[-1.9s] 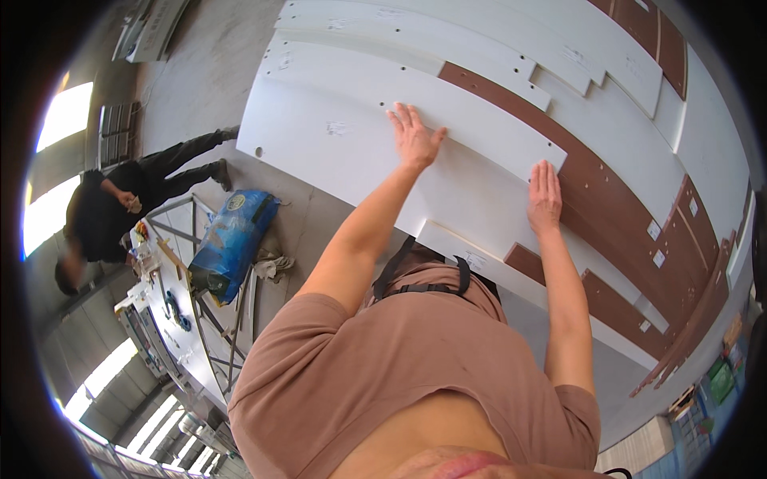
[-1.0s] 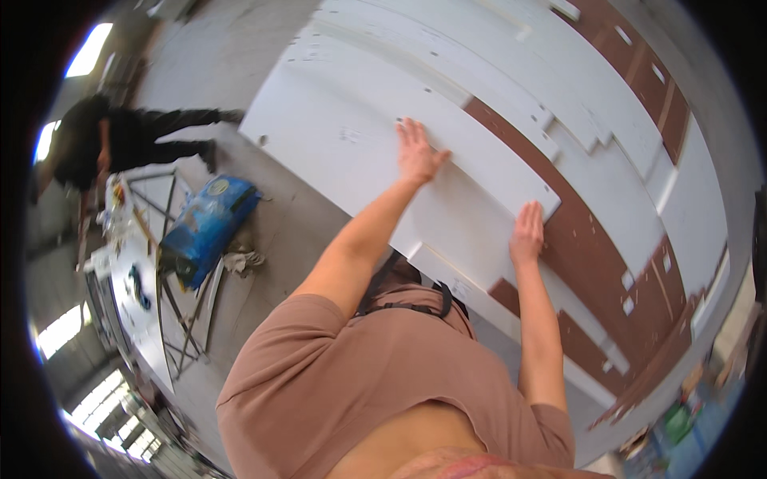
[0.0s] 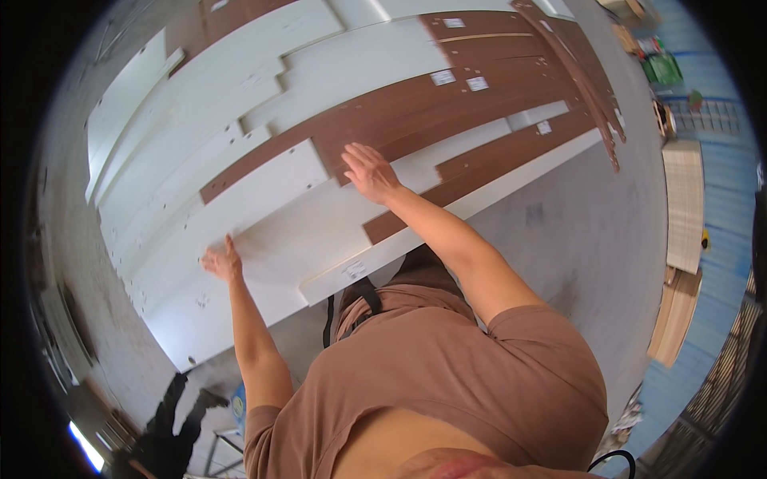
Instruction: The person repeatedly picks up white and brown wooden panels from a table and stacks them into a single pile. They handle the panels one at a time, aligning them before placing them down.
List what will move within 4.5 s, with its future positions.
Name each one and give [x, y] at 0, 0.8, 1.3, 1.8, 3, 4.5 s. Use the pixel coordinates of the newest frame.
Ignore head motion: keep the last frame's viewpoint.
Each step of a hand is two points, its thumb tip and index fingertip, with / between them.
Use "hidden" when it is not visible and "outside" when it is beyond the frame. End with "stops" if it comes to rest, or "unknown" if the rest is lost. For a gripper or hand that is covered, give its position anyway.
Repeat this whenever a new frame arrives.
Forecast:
plain brown wooden strip: [573, 69] [573, 69] [573, 69] [555, 54] [497, 139] [487, 137]
left hand: [230, 236]/[205, 249] [428, 178]/[411, 166] [466, 171]/[448, 166] [491, 161]/[473, 159] [409, 164]/[377, 185] [377, 180]/[367, 186]
right hand: [351, 174]/[349, 156] [564, 145]/[567, 140] [585, 103]/[594, 96] [581, 94]/[588, 88] [531, 134]/[528, 113] [536, 122]/[533, 110]

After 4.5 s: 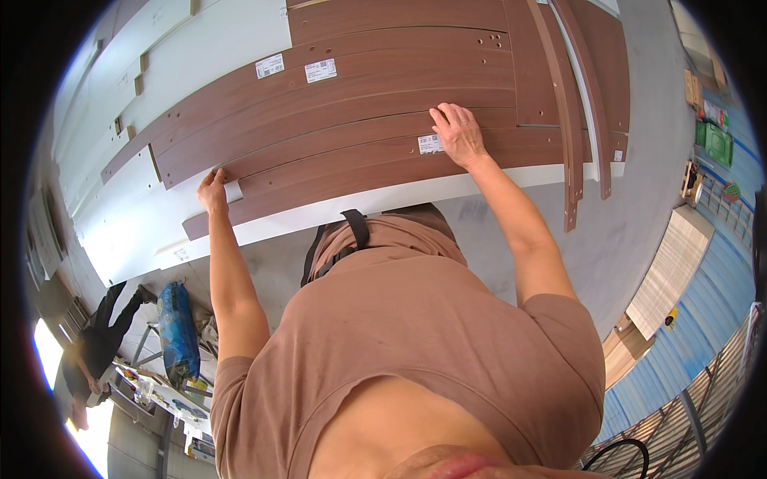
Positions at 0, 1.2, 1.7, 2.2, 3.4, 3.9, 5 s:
brown strip with label near end: [566, 90] [567, 50] [358, 71] [125, 281] [109, 280] [111, 307] [95, 328]
left hand: [219, 169]/[216, 171] [245, 164]/[232, 166] [326, 99]/[316, 97] [174, 205]/[178, 204] [138, 231]/[142, 231] [137, 260]/[139, 257] [139, 271]/[144, 267]
right hand: [436, 129]/[434, 111] [557, 115]/[577, 112] [445, 119]/[465, 94] [257, 203]/[240, 176] [208, 217]/[197, 198] [193, 256]/[177, 241] [199, 252]/[181, 234]

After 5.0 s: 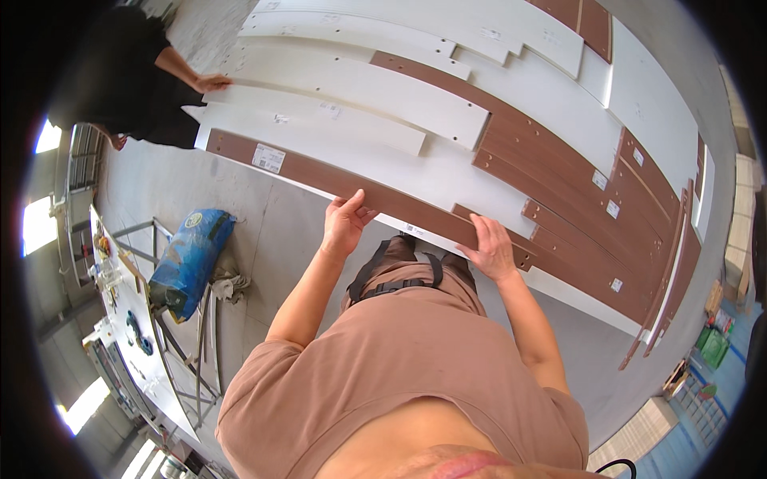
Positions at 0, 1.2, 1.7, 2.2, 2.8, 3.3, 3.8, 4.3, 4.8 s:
brown strip with label near end: [366, 192] [515, 154] [468, 137] [415, 135] [355, 130] [342, 124] [325, 113] [326, 105] [338, 109]
narrow white strip: [318, 114] [321, 114] [327, 115] [305, 132] [280, 162] [275, 161] [272, 159] [270, 157] [292, 170]
left hand: [357, 190]/[359, 190] [360, 131]/[370, 117] [361, 138]/[370, 121] [334, 153]/[346, 140] [306, 181]/[312, 170] [310, 183]/[315, 175] unknown
right hand: [462, 245]/[476, 217] [518, 248]/[542, 241] [503, 244]/[523, 230] [470, 209]/[488, 191] [397, 164]/[410, 146] [404, 159]/[409, 136] [371, 139]/[376, 121] [378, 132]/[384, 123] [351, 134]/[367, 129]

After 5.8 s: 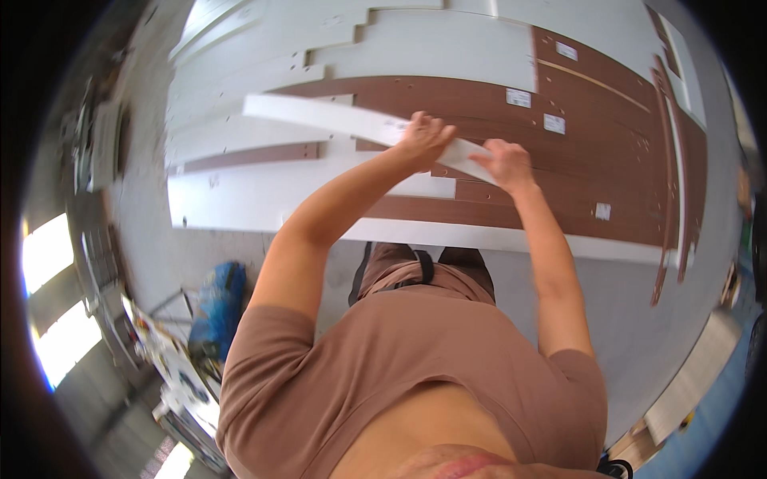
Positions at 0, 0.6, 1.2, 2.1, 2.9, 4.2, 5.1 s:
narrow white strip: [383, 129] [452, 115] [399, 103] stops
brown strip with label and holes: [669, 180] [669, 180] [679, 198] [673, 195] [600, 216] [247, 289] [223, 269]
brown strip with end holes: [687, 165] [687, 165] [687, 165] [697, 189] [650, 136] [295, 182] [266, 170]
left hand: [424, 160]/[445, 131] [487, 141]/[498, 123] [583, 179]/[596, 160] [656, 182]/[649, 176] [568, 197]/[559, 189] [259, 272]/[258, 271] [242, 265]/[243, 265]
right hand: [469, 156]/[491, 154] [559, 167]/[570, 158] [657, 221]/[668, 223] [677, 212]/[688, 212] [656, 205]/[669, 198] [334, 194]/[340, 170] [278, 181]/[280, 169]

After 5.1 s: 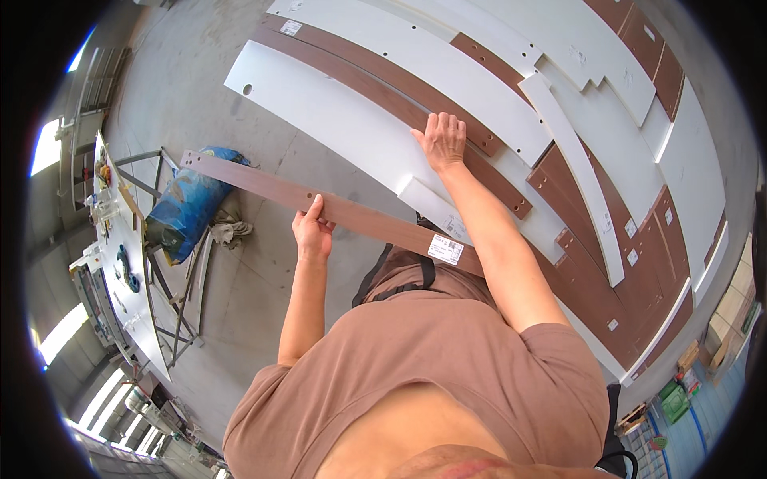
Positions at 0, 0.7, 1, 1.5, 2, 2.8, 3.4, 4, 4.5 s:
brown strip with label and holes: [326, 206] [330, 202] [338, 158] [371, 119] [384, 121] [374, 113] [373, 115] [373, 113] [363, 109]
left hand: [318, 197]/[315, 196] [323, 190]/[319, 186] [327, 150]/[325, 148] [357, 107]/[360, 112] [357, 102]/[359, 112] [352, 103]/[354, 110] [343, 100]/[348, 106] [354, 103]/[356, 110] [341, 96]/[342, 104]
right hand: [414, 133]/[433, 126] [408, 127]/[428, 115] [416, 170]/[431, 149] [450, 192]/[462, 167] [452, 186]/[465, 166] [464, 196]/[490, 173] [476, 262]/[518, 229] [486, 263]/[514, 227] [487, 262]/[513, 229]

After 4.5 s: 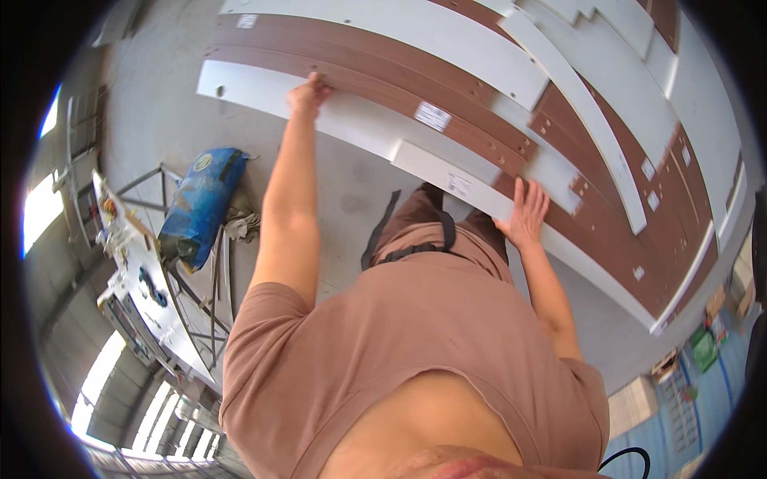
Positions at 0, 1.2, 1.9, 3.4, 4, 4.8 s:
brown strip with label and holes: [342, 80] [346, 86] [350, 100] [425, 115] [421, 113] [362, 107]
left hand: [316, 73]/[319, 80] [315, 80]/[321, 85] [308, 92]/[316, 93] [380, 103]/[384, 103] [387, 100]/[390, 107] [328, 93]/[335, 98]
right hand: [499, 217]/[521, 179] [495, 207]/[535, 177] [479, 175]/[502, 145] [537, 201]/[553, 182] [540, 200]/[556, 185] [495, 193]/[511, 175]

